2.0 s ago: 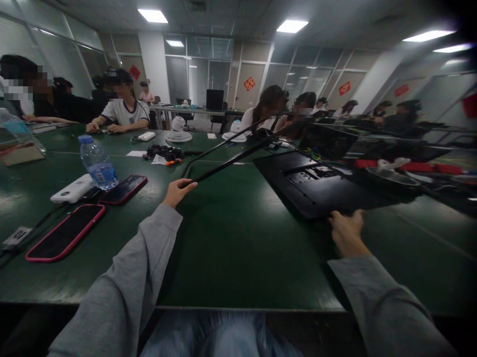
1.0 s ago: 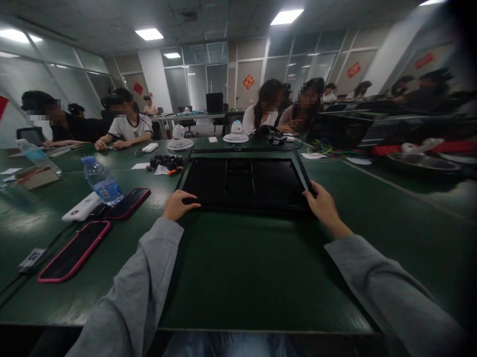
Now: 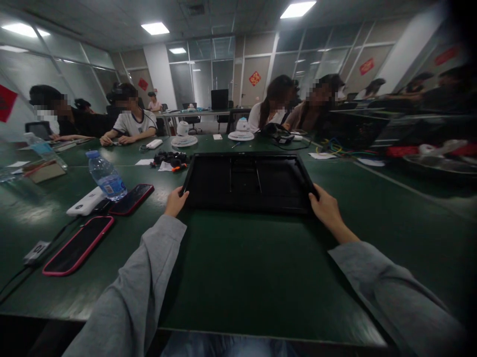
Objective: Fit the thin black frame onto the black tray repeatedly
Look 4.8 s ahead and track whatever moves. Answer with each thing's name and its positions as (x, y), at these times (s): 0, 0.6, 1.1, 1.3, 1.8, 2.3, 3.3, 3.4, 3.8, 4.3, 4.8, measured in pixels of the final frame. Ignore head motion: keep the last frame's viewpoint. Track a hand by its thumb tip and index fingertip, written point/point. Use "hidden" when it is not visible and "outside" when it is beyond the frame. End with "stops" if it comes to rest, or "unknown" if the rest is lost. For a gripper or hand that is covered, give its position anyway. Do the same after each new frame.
thin black monitor frame: (248, 180) (249, 182) (241, 182) (241, 182) (240, 182) (240, 182) (237, 184) (237, 184) (240, 184) (243, 184) (239, 186)
black plastic tray: (248, 183) (249, 185) (241, 185) (241, 184) (240, 184) (240, 184) (237, 186) (237, 186) (240, 186) (243, 187) (239, 189)
left hand: (188, 191)/(188, 187) (190, 192)/(189, 189) (182, 189)/(178, 188) (189, 187)/(183, 180) (212, 198)/(205, 185) (183, 186)/(178, 180) (175, 187)/(172, 185) (176, 187)/(172, 185) (175, 185)/(175, 192) unknown
right hand: (310, 193)/(310, 182) (314, 195)/(313, 184) (304, 194)/(304, 184) (307, 189)/(309, 177) (268, 195)/(273, 180) (303, 185)/(311, 174) (295, 193)/(297, 182) (295, 192)/(298, 181) (302, 187)/(305, 179) (306, 191)/(314, 183) (284, 177)/(294, 166)

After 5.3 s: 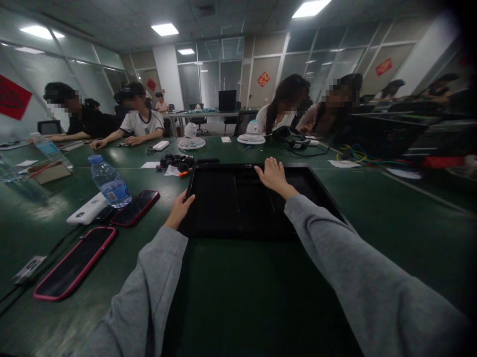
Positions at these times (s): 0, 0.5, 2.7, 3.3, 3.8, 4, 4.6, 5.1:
thin black monitor frame: (257, 198) (260, 199) hidden hidden hidden hidden (279, 174) (265, 176)
black plastic tray: (257, 200) (260, 202) hidden hidden outside stops
left hand: (195, 195)/(193, 187) (196, 194)/(195, 188) (185, 197)/(186, 198) (185, 197)/(185, 197) (186, 197)/(186, 197) (185, 196)/(185, 194) (194, 196)/(194, 193) (192, 198)/(188, 193)
right hand: (254, 167)/(264, 157) (228, 168)/(231, 153) unknown

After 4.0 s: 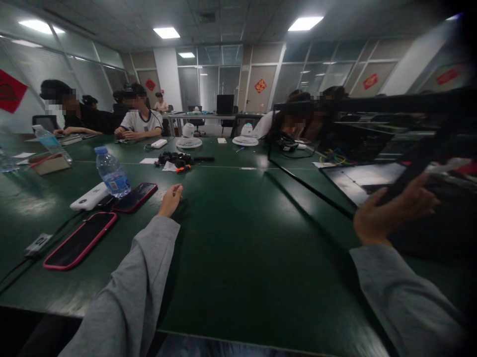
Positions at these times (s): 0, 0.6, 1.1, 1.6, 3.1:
thin black monitor frame: hidden (263, 167) (253, 170) (260, 164) (255, 192)
left hand: (182, 186)/(182, 185) (190, 185)/(190, 184) (188, 188)/(185, 185) (185, 184)/(183, 186) (204, 198)/(203, 192)

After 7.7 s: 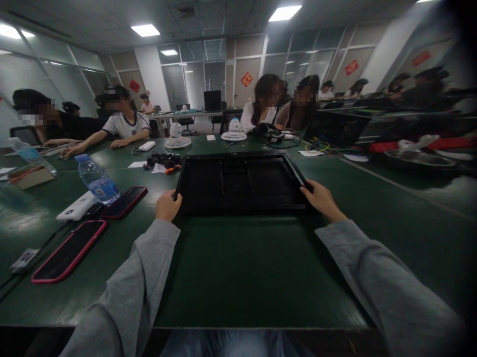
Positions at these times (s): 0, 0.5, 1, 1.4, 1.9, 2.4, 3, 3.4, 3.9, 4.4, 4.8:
left hand: (180, 194)/(180, 193) (182, 194)/(180, 194) (179, 195)/(177, 194) (179, 195)/(176, 194) (179, 195)/(175, 194) (178, 190)/(169, 184) (229, 199)/(225, 184) (191, 184)/(182, 173) (181, 187)/(180, 186) stops
right hand: (302, 188)/(300, 182) (300, 189)/(301, 184) (300, 188)/(301, 183) (299, 188)/(301, 183) (300, 188)/(300, 183) (302, 183)/(311, 175) (240, 196)/(244, 178) (274, 180)/(287, 165) (296, 186)/(300, 176) (241, 162)/(250, 153) (193, 165)/(200, 154)

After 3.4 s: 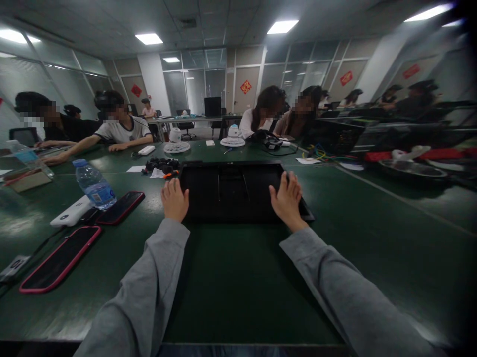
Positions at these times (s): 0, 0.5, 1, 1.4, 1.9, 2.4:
left hand: (188, 190)/(179, 179) (179, 193)/(178, 192) (179, 193)/(178, 192) (179, 193)/(178, 192) (177, 192)/(177, 191) (193, 199)/(189, 191)
right hand: (271, 188)/(283, 173) (293, 194)/(296, 184) (239, 169)/(248, 160) (191, 170)/(198, 160) (249, 181)/(245, 174) (296, 199)/(301, 186)

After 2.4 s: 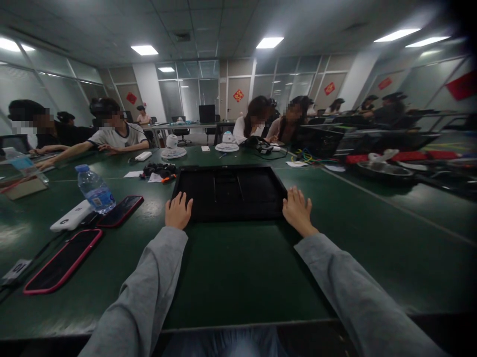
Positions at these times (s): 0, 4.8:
thin black monitor frame: (230, 191) (235, 170)
black plastic tray: (230, 193) (348, 186)
left hand: (192, 201)/(188, 193) (176, 191)/(174, 192)

